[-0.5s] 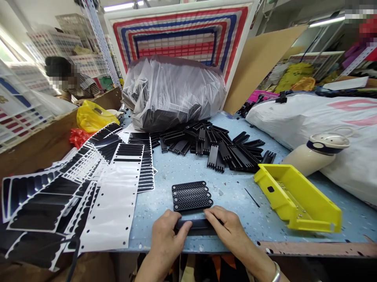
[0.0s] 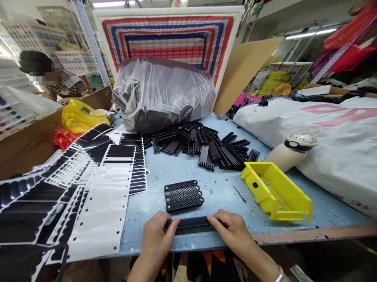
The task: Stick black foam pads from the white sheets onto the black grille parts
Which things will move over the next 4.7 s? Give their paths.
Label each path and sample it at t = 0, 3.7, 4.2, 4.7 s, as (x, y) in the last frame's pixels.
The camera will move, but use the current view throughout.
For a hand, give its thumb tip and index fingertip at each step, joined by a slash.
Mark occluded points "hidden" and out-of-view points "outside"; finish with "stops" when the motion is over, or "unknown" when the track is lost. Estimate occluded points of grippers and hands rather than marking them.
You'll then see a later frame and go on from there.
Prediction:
white backing sheet with black foam pads: (105, 202) (127, 172) (122, 201) (122, 201)
left hand: (174, 217)/(173, 228) (114, 162)/(121, 160) (141, 177)/(144, 181) (158, 199)/(154, 204)

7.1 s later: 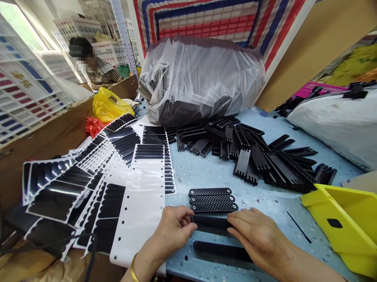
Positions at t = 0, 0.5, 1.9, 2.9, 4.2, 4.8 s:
black oblong grille part: (212, 224) (212, 225) (214, 225) (221, 228) (236, 233) (236, 233)
black foam pad strip: (212, 221) (212, 222) (212, 222) (217, 224) (232, 231) (233, 231)
left hand: (193, 225)/(198, 219) (194, 226)/(197, 221) (198, 217)/(194, 223) (197, 218)/(193, 223) (222, 231)/(234, 231) (216, 226)/(235, 212)
right hand: (232, 224)/(228, 232) (232, 222)/(226, 230) (229, 226)/(225, 230) (239, 234)/(233, 221) (236, 243)/(237, 232) (230, 223)/(245, 240)

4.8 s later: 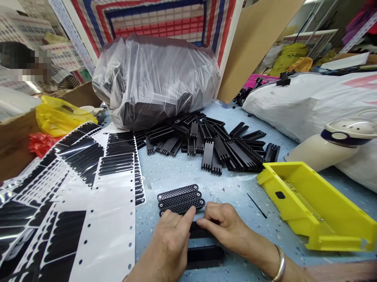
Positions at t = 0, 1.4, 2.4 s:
black oblong grille part: (197, 230) (179, 238) (179, 239)
black foam pad strip: (197, 228) (179, 234) (179, 235)
left hand: (181, 228)/(196, 208) (158, 234)/(168, 218) (160, 232)/(168, 218)
right hand: (197, 218)/(210, 232) (196, 206)/(197, 219) (203, 214)/(213, 232)

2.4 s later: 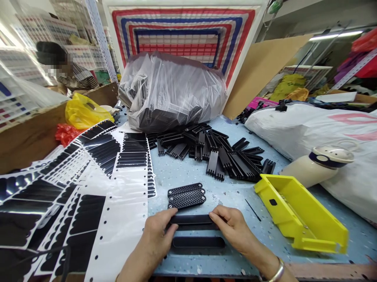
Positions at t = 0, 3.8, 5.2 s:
white backing sheet with black foam pads: (125, 213) (127, 281) (109, 188)
black oblong grille part: (194, 222) (198, 231) (198, 231)
black foam pad strip: (194, 219) (198, 230) (198, 230)
left hand: (171, 222)/(179, 210) outside/(113, 254) (107, 144)/(108, 142)
right hand: (209, 210)/(217, 227) outside unknown

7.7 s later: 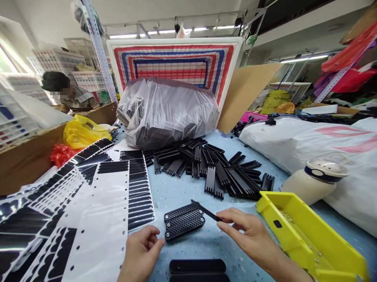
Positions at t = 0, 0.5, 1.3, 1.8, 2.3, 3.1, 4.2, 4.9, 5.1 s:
black oblong grille part: (185, 229) (187, 234) (187, 238) stops
black foam pad strip: (209, 213) (201, 228) (188, 234) stops
left hand: (167, 239)/(163, 235) (168, 240)/(173, 235) (168, 241)/(175, 232) (167, 242)/(173, 233) (166, 241)/(173, 233) (169, 234)/(171, 236) (172, 228)/(168, 244) stops
right hand: (218, 222)/(213, 224) (210, 231)/(207, 234) (204, 231)/(198, 234) (204, 230)/(201, 236) (202, 232)/(202, 239) (202, 234)/(200, 240) (202, 233)/(200, 241) (200, 237)/(197, 239) (200, 237)/(196, 239)

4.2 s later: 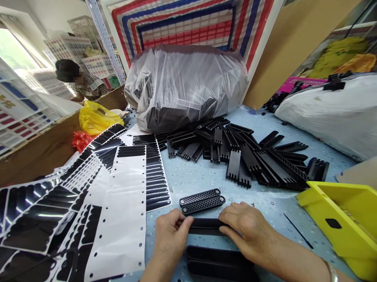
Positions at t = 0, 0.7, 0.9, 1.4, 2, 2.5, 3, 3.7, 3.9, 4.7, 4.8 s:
black oblong grille part: (206, 227) (205, 229) (205, 229) (206, 229) (210, 228) (224, 227) (220, 227) (224, 229) (224, 229) (215, 229) (216, 228)
black foam pad strip: (206, 223) (205, 225) (205, 225) (206, 225) (210, 224) (224, 225) (220, 224) (224, 226) (224, 226) (215, 226) (215, 225)
left hand: (189, 216)/(185, 230) (188, 216)/(185, 230) (189, 216)/(186, 231) (188, 217)/(185, 231) (186, 217)/(183, 227) (212, 234)/(227, 226) (210, 231)/(227, 206) (211, 231)/(226, 207) (211, 231)/(226, 207) (202, 232)/(216, 207) (203, 231)/(216, 208)
right hand: (223, 223)/(221, 231) (221, 228)/(218, 229) (222, 228)/(217, 229) (226, 224)/(218, 222) (237, 234)/(227, 219) (232, 237)/(226, 217) (222, 222)/(236, 231) (230, 220)/(237, 232) (228, 215)/(240, 231) (216, 217)/(228, 231) (217, 213)/(229, 229)

